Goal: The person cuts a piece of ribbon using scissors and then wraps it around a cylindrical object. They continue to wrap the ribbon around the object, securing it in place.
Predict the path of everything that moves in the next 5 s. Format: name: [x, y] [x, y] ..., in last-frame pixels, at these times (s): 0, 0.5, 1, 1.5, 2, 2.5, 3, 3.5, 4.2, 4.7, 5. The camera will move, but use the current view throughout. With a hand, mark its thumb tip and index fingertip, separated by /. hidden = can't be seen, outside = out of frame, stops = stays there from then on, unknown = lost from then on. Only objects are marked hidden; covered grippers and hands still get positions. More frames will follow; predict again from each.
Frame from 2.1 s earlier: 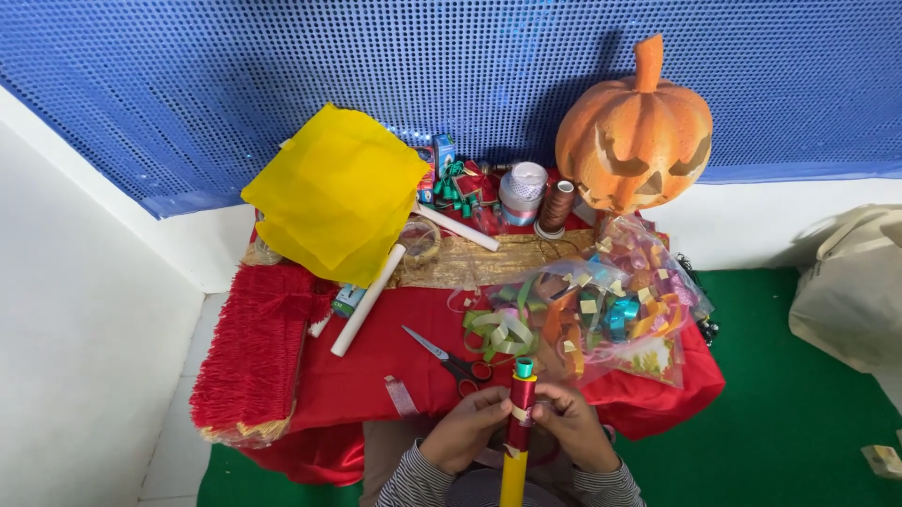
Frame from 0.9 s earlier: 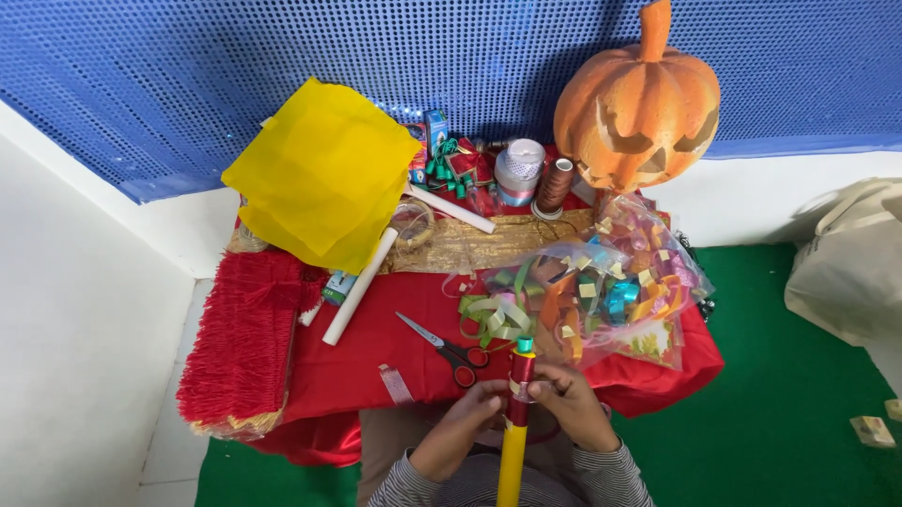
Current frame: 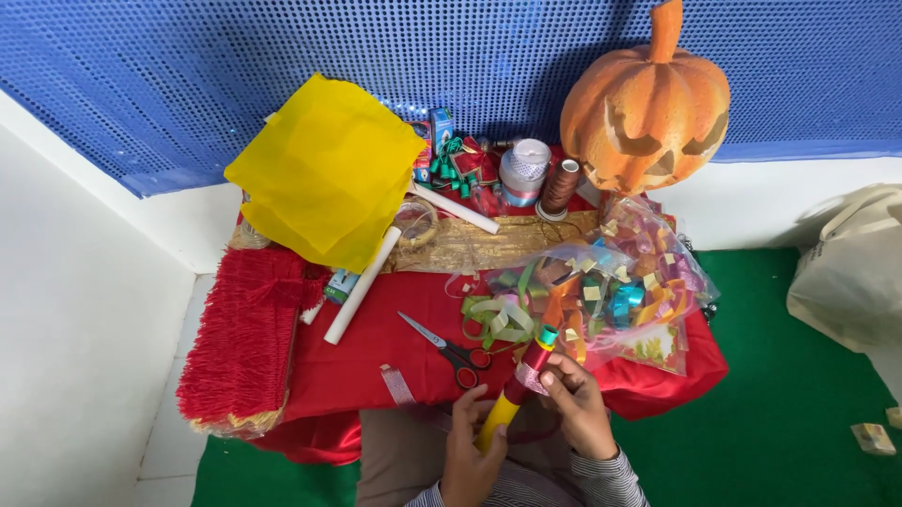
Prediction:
yellow and red tube with green ends: [510, 399] [495, 400] [478, 393] [481, 388] [480, 389] [493, 397] [494, 396] [488, 395] [489, 404] [486, 399] [494, 418]
pink glitter ribbon: [533, 380] [516, 380] [504, 383] [506, 391] [518, 387] [548, 366] [549, 367] [522, 378] [508, 381] [517, 382] [510, 387]
left hand: [502, 426]/[486, 388] [481, 415]/[473, 377] [482, 406]/[483, 397] [477, 398]/[483, 385] [475, 401]/[474, 386] [489, 413]/[487, 391] [485, 407]/[490, 395] [476, 396]/[500, 408] [474, 410]/[509, 419] [476, 410]/[505, 415] [475, 429]/[510, 445]
right hand: [544, 373]/[536, 361] [527, 387]/[526, 388] [520, 396]/[519, 400] [518, 406]/[514, 405] [534, 394]/[530, 395] [559, 365]/[553, 361] [566, 372]/[559, 376] [535, 392]/[530, 405] [517, 393]/[512, 405] [533, 393]/[527, 408] [521, 397]/[515, 410]

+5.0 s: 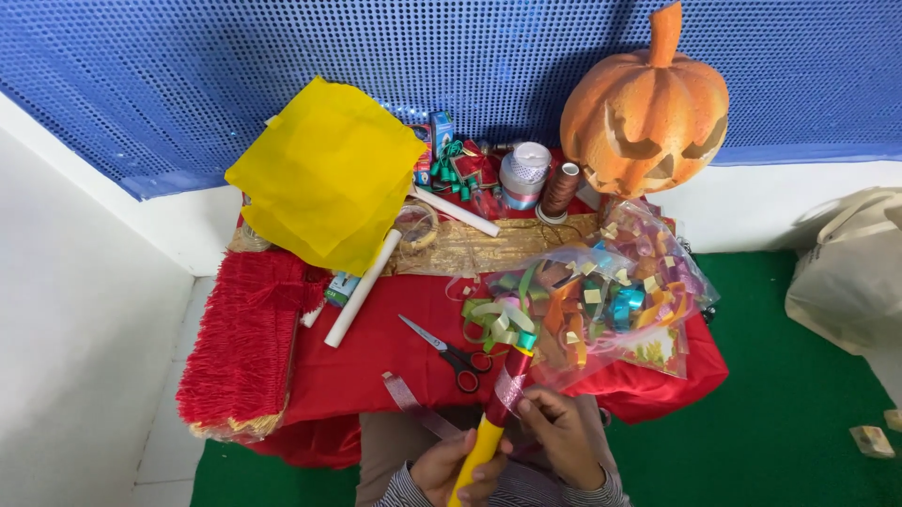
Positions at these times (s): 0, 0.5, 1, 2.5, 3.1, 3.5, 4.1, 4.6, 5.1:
yellow and red tube with green ends: [493, 421] [483, 432] [479, 438] [489, 379] [487, 390] [485, 393] [486, 388] [479, 385] [476, 381]
pink glitter ribbon: [510, 390] [497, 404] [489, 412] [511, 377] [503, 386] [500, 387] [491, 400] stops
left hand: [475, 432]/[510, 449] [471, 439]/[464, 473] [466, 447]/[466, 477] [483, 402]/[487, 399] [477, 405]/[499, 418] [484, 419]/[506, 404] [474, 402]/[493, 421] [473, 400]/[484, 417] [472, 399]/[481, 416]
right hand: [521, 400]/[515, 413] [503, 416]/[501, 422] [495, 422]/[467, 420] [523, 390]/[512, 386] [520, 400]/[509, 399] [517, 403]/[511, 406] [501, 422]/[495, 418] [503, 422]/[497, 428] [501, 416]/[506, 429]

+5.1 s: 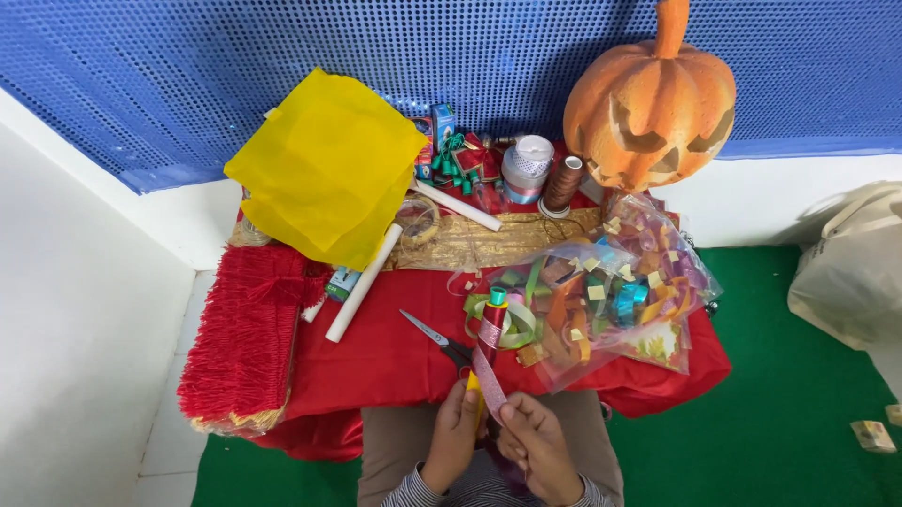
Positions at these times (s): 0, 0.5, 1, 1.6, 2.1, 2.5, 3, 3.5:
yellow and red tube with green ends: [478, 373] [479, 380] [480, 388] [479, 389] [484, 390] stops
left hand: [473, 391]/[482, 407] [466, 385]/[487, 405] [467, 392]/[490, 411] [479, 396]/[486, 409] [474, 390]/[489, 406] [478, 393]/[496, 390] [474, 391]/[493, 407] [471, 389]/[492, 410]

